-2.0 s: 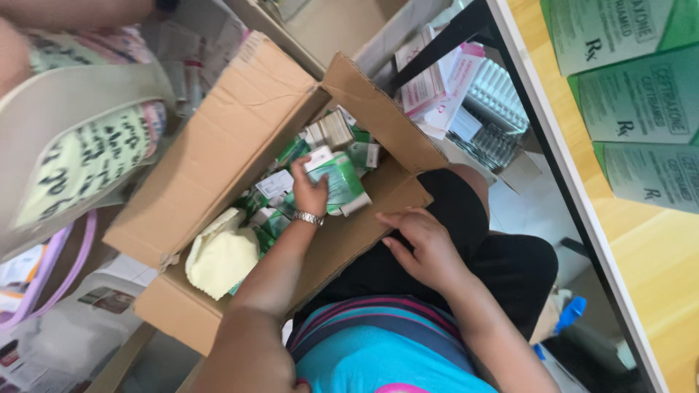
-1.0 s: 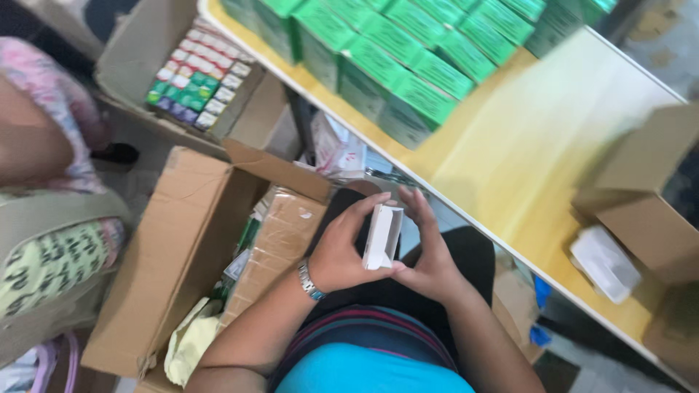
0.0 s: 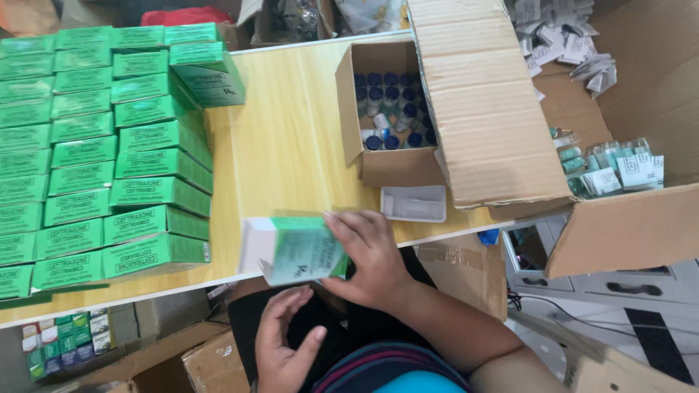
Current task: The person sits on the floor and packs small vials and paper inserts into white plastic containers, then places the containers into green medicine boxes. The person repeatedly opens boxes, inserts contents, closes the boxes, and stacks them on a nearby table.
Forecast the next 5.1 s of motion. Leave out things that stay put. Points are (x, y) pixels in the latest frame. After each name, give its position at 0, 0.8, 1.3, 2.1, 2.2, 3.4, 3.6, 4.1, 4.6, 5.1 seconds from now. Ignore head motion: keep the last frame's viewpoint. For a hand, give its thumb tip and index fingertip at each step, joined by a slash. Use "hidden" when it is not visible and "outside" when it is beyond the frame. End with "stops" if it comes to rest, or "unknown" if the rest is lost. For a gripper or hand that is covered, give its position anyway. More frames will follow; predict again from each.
green ceftriaxone medicine box: (297, 250) (299, 208) stops
white plastic tray: (413, 203) (402, 223) (327, 266) (270, 271) (268, 268) (266, 266) (264, 267) (277, 270) (271, 271) (269, 275)
white plastic tray: (413, 203) (403, 223) (326, 266) (266, 272) (265, 269) (264, 266) (262, 267) (272, 271) (265, 272) (260, 277)
left hand: (323, 330)/(297, 293) (316, 308)/(306, 288) (341, 308)/(287, 250) (237, 285)/(255, 241) (245, 281)/(250, 241) (259, 277)/(250, 242) (259, 276)/(251, 243) (271, 278)/(265, 246) (265, 281)/(257, 248) (286, 296)/(254, 262)
right hand: (325, 274)/(329, 217) (426, 239)/(425, 227) (339, 286)/(343, 272) (404, 126)/(409, 100) (418, 123)/(420, 105) (280, 288)/(283, 287) (280, 284)/(281, 284) (294, 269)/(291, 265) (287, 271)/(284, 269) (286, 293)/(289, 286)

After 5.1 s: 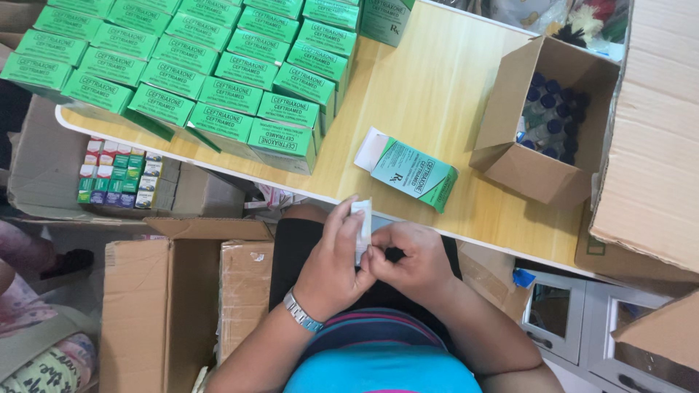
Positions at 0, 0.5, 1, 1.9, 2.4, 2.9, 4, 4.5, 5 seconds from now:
white plastic tray: (362, 227) (366, 221) (348, 251) (360, 249) (360, 205) (365, 213) (353, 212) (350, 208) (352, 200)
white plastic tray: (364, 227) (372, 221) (418, 92) (407, 110) stops
glass vial with dark blue cap: hidden hidden hidden hidden (546, 83) (366, 216) (348, 222) (345, 219) (346, 209)
left hand: (371, 253)/(360, 210) (380, 249)/(369, 209) (340, 257)/(331, 216) (348, 253)/(353, 204) (355, 200)/(350, 169) (346, 187)/(353, 170) (346, 206)/(357, 183) (340, 201)/(347, 183) (349, 206)/(348, 178)
right hand: (373, 250)/(378, 244) (381, 249)/(388, 242) (421, 127)/(430, 128) (543, 130)/(544, 105) (551, 101)/(569, 81) (374, 220)/(372, 196) (529, 94)/(533, 80) (491, 117)/(495, 124) (511, 111)/(507, 103)

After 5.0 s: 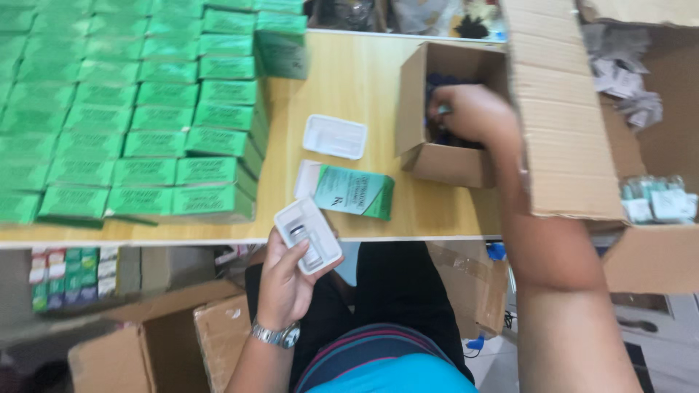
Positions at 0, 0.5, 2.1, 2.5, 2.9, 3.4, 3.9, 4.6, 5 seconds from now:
green ceftriaxone medicine box: (352, 191) (352, 191) (352, 191) (352, 191) (352, 191) (352, 191) (352, 191) (328, 200) (336, 216)
white plastic tray: (308, 236) (314, 237) (322, 231) (325, 233) (328, 237) (351, 260) (410, 263) (409, 232) (386, 216)
glass vial with dark blue cap: (305, 246) (310, 246) (320, 240) (321, 242) (324, 246) (341, 263) (399, 266) (397, 236) (373, 218)
clear glass ampoule with teal label: hidden hidden hidden hidden (344, 234) (362, 264) (416, 272) (413, 244) (388, 228)
left hand: (306, 242)/(300, 216) (302, 252)/(297, 211) (328, 254)/(306, 212) (333, 256)/(307, 214) (334, 261)/(311, 219) (344, 282)/(335, 226) (370, 246)/(362, 200) (296, 171)/(343, 177) (307, 190)/(352, 192)
right hand: (436, 118)/(431, 112) (444, 208)/(443, 178) unknown

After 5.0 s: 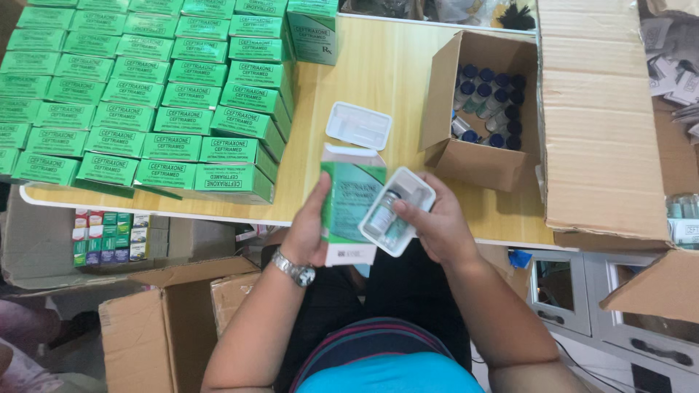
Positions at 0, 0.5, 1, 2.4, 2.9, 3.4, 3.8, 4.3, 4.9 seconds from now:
green ceftriaxone medicine box: (349, 205) (356, 253) (353, 239) (324, 251) (333, 246) (342, 275) (331, 264) (334, 241) (347, 211)
white plastic tray: (398, 211) (375, 169) (360, 178) (372, 172) stops
glass vial with dark blue cap: (384, 212) (358, 174) (348, 185) (361, 175) stops
clear glass ampoule with teal label: (400, 223) (378, 182) hidden (381, 188) (381, 188) (381, 188) (381, 188) (381, 188) hidden
folded white paper insert: hidden hidden hidden hidden hidden hidden (387, 172) (372, 164) (372, 164)
left hand: (322, 177)/(368, 182) (323, 224)/(372, 232) (320, 203)/(374, 213) (284, 249)/(335, 234) (296, 252)/(342, 237) (309, 261)/(356, 258) (297, 253)/(344, 237) (292, 218)/(359, 219) (320, 220)/(367, 196)
right hand: (397, 203)/(398, 183) (372, 164)/(376, 140) (357, 182)/(345, 169) (543, 339)/(527, 318) (604, 142)/(606, 127) (668, 149)/outside (388, 175)/(390, 164) (389, 253)/(403, 228) (377, 251)/(406, 213)

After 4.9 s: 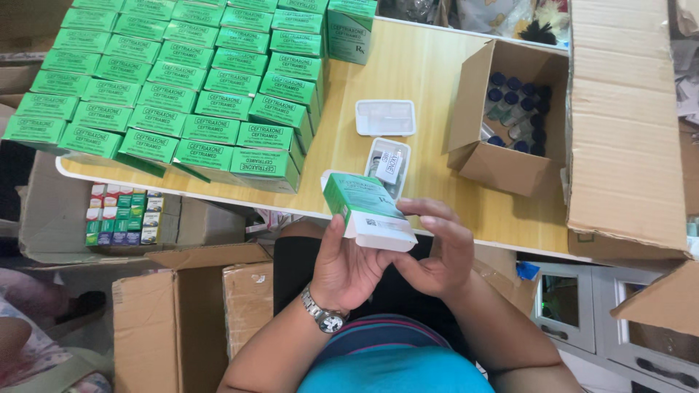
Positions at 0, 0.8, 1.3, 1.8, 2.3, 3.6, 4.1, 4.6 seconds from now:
green ceftriaxone medicine box: (367, 210) (364, 214) (370, 226) (348, 232) (340, 235) (351, 256) stops
white plastic tray: (387, 167) (387, 167) (387, 167) (387, 167) (386, 173) (374, 198) (367, 208) (364, 217)
glass vial with dark blue cap: (375, 166) (375, 166) (375, 166) (375, 166) (374, 176) (358, 200) (351, 212) (349, 219)
folded white paper insert: (389, 165) (389, 165) (389, 165) (389, 165) (391, 169) (380, 190) (372, 204) (370, 216)
left hand: (336, 217)/(381, 198) (346, 219)/(377, 201) (361, 242)/(379, 213) (326, 260)/(357, 229) (334, 261)/(342, 230) (335, 287)/(353, 244) stops
right hand: (391, 251)/(423, 216) (381, 246)/(381, 229) (384, 257)/(391, 255) (398, 249)/(400, 226) (376, 185)/(410, 144) (366, 210)/(374, 167) (358, 234)/(349, 180) (368, 213)/(349, 191)

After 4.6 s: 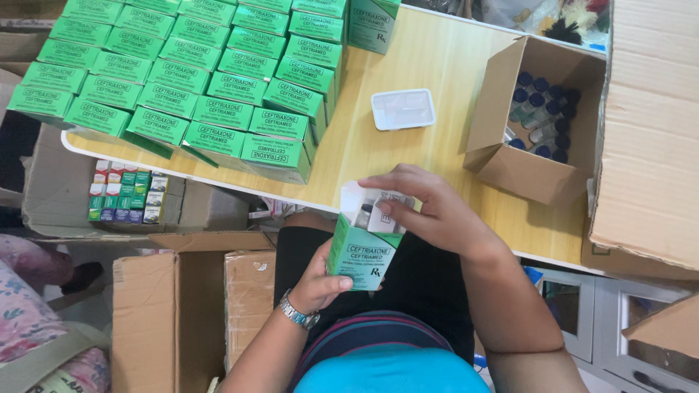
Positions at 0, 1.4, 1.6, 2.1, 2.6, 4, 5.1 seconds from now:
green ceftriaxone medicine box: (362, 251) (358, 245) (380, 217) (389, 183) (392, 183) (367, 44) (367, 44)
white plastic tray: (403, 109) (403, 109) (403, 109) (403, 109) (403, 109) (389, 115) (386, 157)
left hand: (348, 282)/(367, 237) (335, 275)/(357, 216) (363, 248)/(363, 193) (376, 199)/(361, 165) (380, 202)/(373, 174) (379, 201)/(351, 157) (408, 198)/(373, 132)
right hand: (384, 209)/(364, 185) (376, 244)/(375, 201) (428, 201)/(414, 186) (413, 185)/(415, 159) (400, 196)/(399, 189) (405, 98)/(420, 49) (529, 134)/(523, 111)

